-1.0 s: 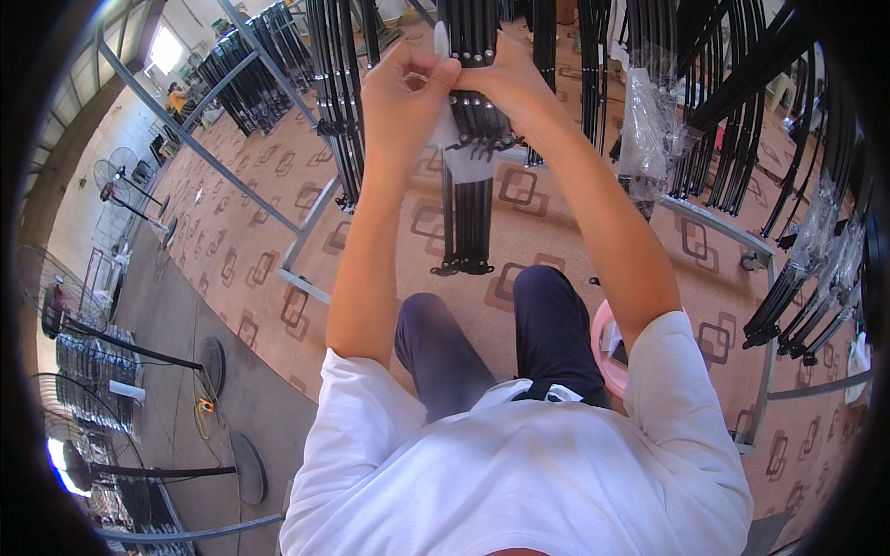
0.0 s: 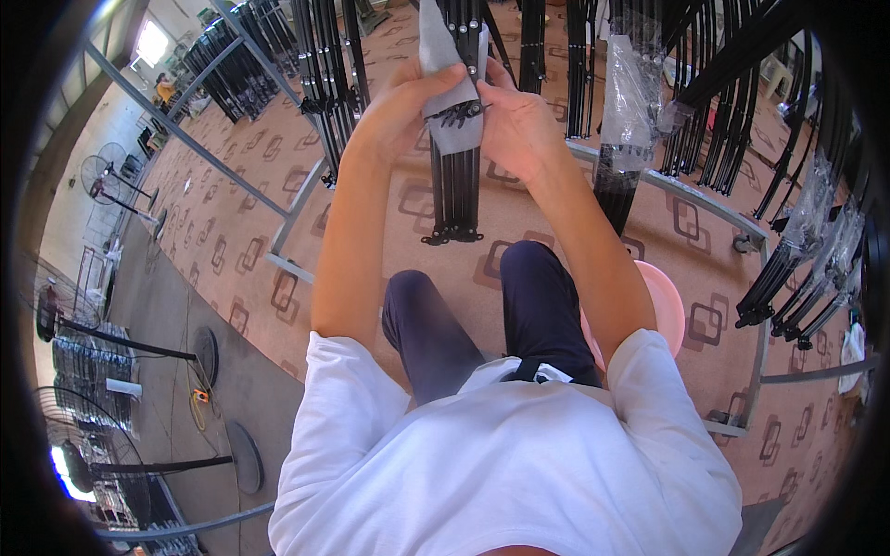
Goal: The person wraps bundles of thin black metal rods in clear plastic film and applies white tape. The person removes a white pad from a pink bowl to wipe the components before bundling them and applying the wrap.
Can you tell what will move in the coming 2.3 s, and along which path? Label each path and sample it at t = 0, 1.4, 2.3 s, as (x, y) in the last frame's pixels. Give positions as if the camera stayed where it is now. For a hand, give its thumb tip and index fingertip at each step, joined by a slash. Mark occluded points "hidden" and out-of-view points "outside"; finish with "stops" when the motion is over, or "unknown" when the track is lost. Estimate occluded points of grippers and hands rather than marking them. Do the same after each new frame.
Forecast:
left hand: (463, 67)/(470, 63) (503, 74)/(508, 68) (486, 75)/(485, 61)
right hand: (483, 83)/(478, 59) (450, 123)/(481, 119) (467, 42)/(469, 49)

